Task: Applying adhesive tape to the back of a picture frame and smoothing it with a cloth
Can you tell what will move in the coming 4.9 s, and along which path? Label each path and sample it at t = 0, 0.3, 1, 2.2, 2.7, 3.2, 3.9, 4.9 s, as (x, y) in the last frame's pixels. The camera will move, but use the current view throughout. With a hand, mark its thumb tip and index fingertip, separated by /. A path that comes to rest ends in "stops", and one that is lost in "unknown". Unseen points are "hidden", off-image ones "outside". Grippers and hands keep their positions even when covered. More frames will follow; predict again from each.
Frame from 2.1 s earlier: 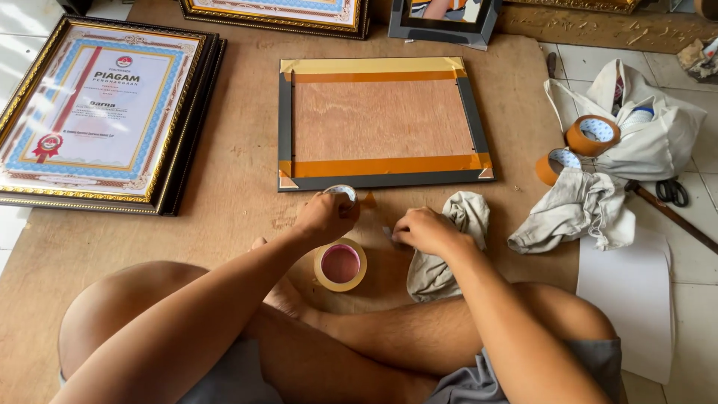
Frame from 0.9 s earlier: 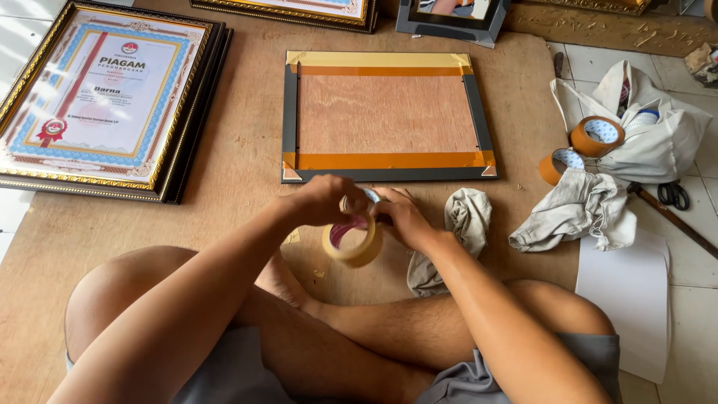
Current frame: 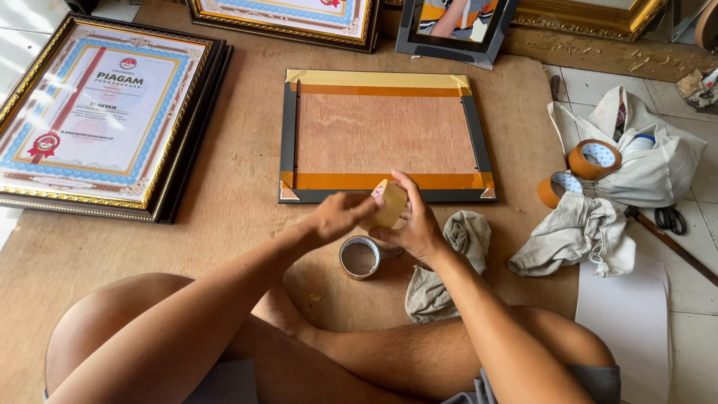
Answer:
beige tape roll with pink core: (385, 205) (367, 205) (358, 207) (297, 188) (247, 198) (250, 196) (258, 196) (257, 198)
left hand: (386, 200)/(379, 214) (371, 220)/(358, 219) (373, 217)/(364, 218) (299, 204)/(306, 170) (281, 190)/(256, 172) (288, 190)/(272, 172) (294, 186)/(277, 173) (293, 185)/(278, 173)
right hand: (367, 235)/(394, 173) (377, 229)/(374, 189) (371, 226)/(376, 189) (436, 180)/(444, 171) (496, 184)/(505, 182) (491, 187)/(499, 178) (495, 189)/(506, 180) (495, 191)/(504, 180)

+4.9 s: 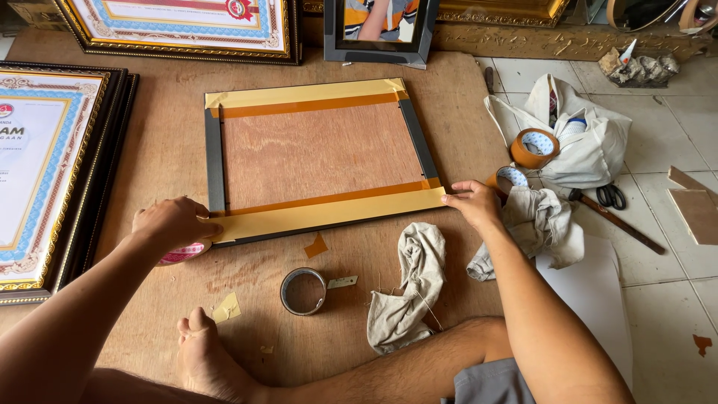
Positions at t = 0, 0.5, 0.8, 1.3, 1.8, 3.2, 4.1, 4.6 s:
small off-white rag: (411, 288) (411, 288) (411, 288) (411, 288) (405, 293) (413, 272) (413, 270) (412, 262)
right hand: (444, 197)/(452, 183) (446, 202)/(453, 195) (443, 190)/(450, 196) (449, 209)/(453, 197) (394, 265)/(404, 239) (431, 236)/(437, 207) (420, 226)/(429, 194) (412, 227)/(414, 194)

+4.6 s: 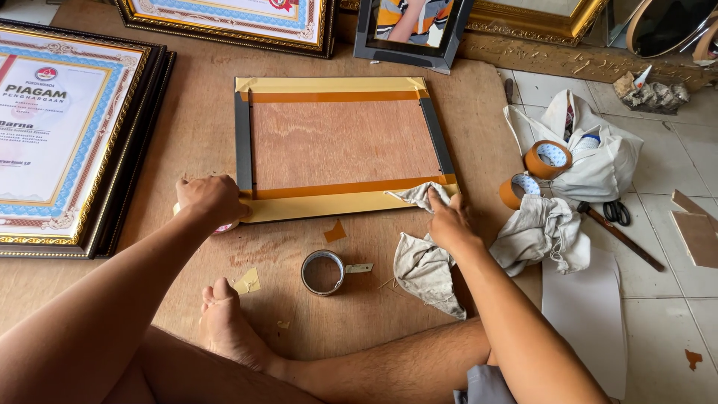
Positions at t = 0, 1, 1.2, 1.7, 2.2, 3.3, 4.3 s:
beige tape roll with pink core: (218, 222) (189, 214) stops
small off-white rag: (427, 255) (425, 253) (425, 252) (414, 251) (354, 235) (424, 230) (392, 238)
right hand: (431, 221)/(434, 190) (422, 223)/(430, 191) (423, 224)/(430, 191) (402, 232)/(396, 199) (320, 237)/(298, 212) (436, 209)/(443, 187) (401, 214)/(391, 190)

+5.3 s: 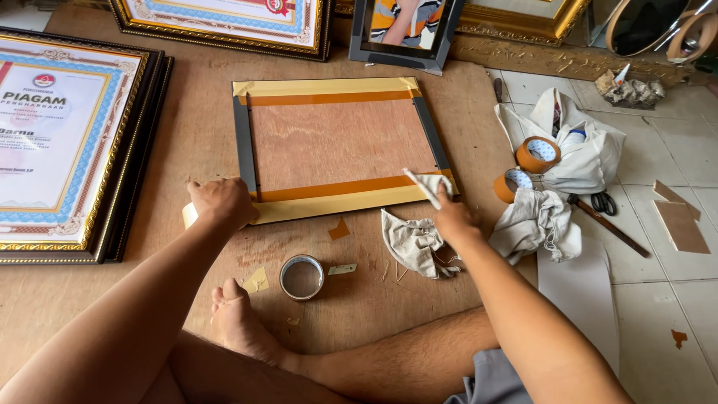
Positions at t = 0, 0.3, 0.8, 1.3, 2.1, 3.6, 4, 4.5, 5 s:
beige tape roll with pink core: (195, 214) (195, 215) (214, 218) (237, 223) (236, 220) (237, 227) (248, 230) (244, 225) (244, 225)
dark picture frame with plywood back: (339, 145) (339, 145) (343, 146) (353, 146) stops
small off-white rag: (422, 230) (370, 239) (393, 235) (376, 232) (408, 234) (411, 237) (409, 236) (411, 237) (361, 238)
left hand: (250, 205)/(238, 203) (248, 206)/(238, 204) (270, 211)/(256, 212) (286, 214)/(278, 221) (295, 212)/(278, 215) (283, 220)/(261, 205) (279, 225)/(261, 206) stops
right hand: (439, 217)/(442, 187) (373, 230)/(359, 201) (410, 220)/(404, 193) (384, 236)/(366, 209) (419, 224)/(408, 193) (420, 222)/(410, 193) (424, 223)/(412, 194) (426, 226)/(413, 196) (372, 251)/(346, 216)

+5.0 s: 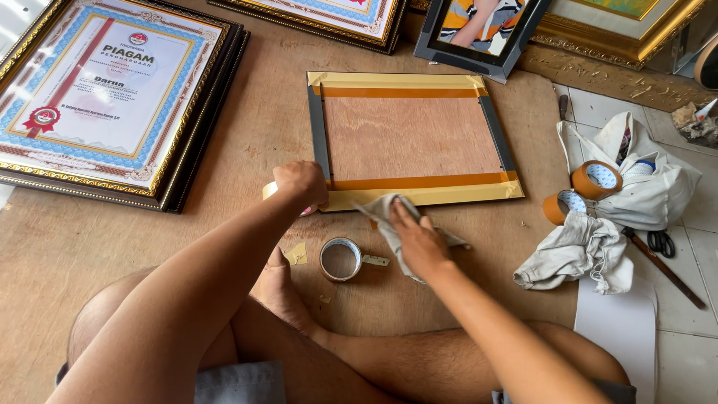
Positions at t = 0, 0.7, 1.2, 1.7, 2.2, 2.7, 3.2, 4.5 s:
small off-white rag: (404, 232) (425, 238) (390, 234) (389, 235) (427, 232) (362, 229) (442, 226) (359, 224)
left hand: (322, 204)/(310, 183) (321, 200)/(311, 183) (321, 201)/(310, 183) (319, 198)/(309, 184) (322, 203)/(306, 184) (322, 201)/(306, 184) (324, 207)/(308, 183) (327, 190)/(315, 183)
right hand: (412, 246)/(391, 208) (446, 239)/(437, 203) (396, 238)/(384, 200) (398, 228)/(391, 197) (435, 222)/(434, 192) (365, 231)/(349, 198) (455, 211)/(452, 190) (350, 229)/(334, 209)

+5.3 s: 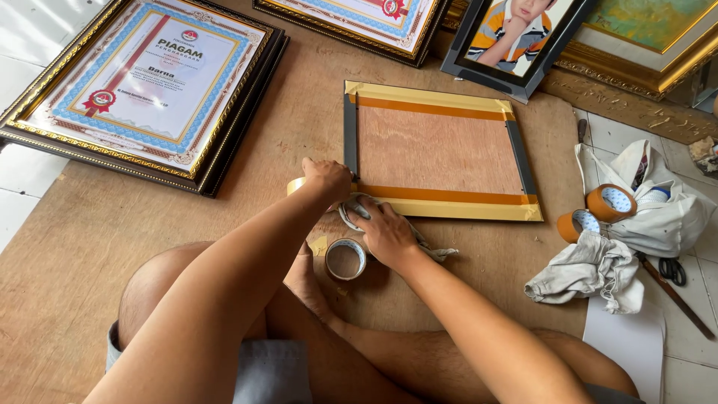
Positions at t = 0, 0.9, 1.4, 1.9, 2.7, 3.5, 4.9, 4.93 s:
beige tape roll with pink core: (307, 194) (313, 198) (305, 194) (302, 194) (320, 206) (300, 192) (332, 209) (332, 209)
small off-white rag: (376, 224) (381, 222) (419, 213) (505, 234) (518, 239) (388, 225) (454, 244) (454, 244)
left hand: (348, 183)/(337, 181) (344, 186)/(341, 185) (348, 189)/(345, 181) (344, 184)/(352, 177) (338, 188)/(354, 179) (350, 192)/(343, 184) stops
right hand: (372, 232)/(347, 215) (376, 226)/(354, 213) (421, 227)/(409, 200) (504, 227)/(512, 199) (518, 225)/(542, 199) (388, 237)/(364, 210) (378, 262)/(382, 252) (378, 261)/(381, 251)

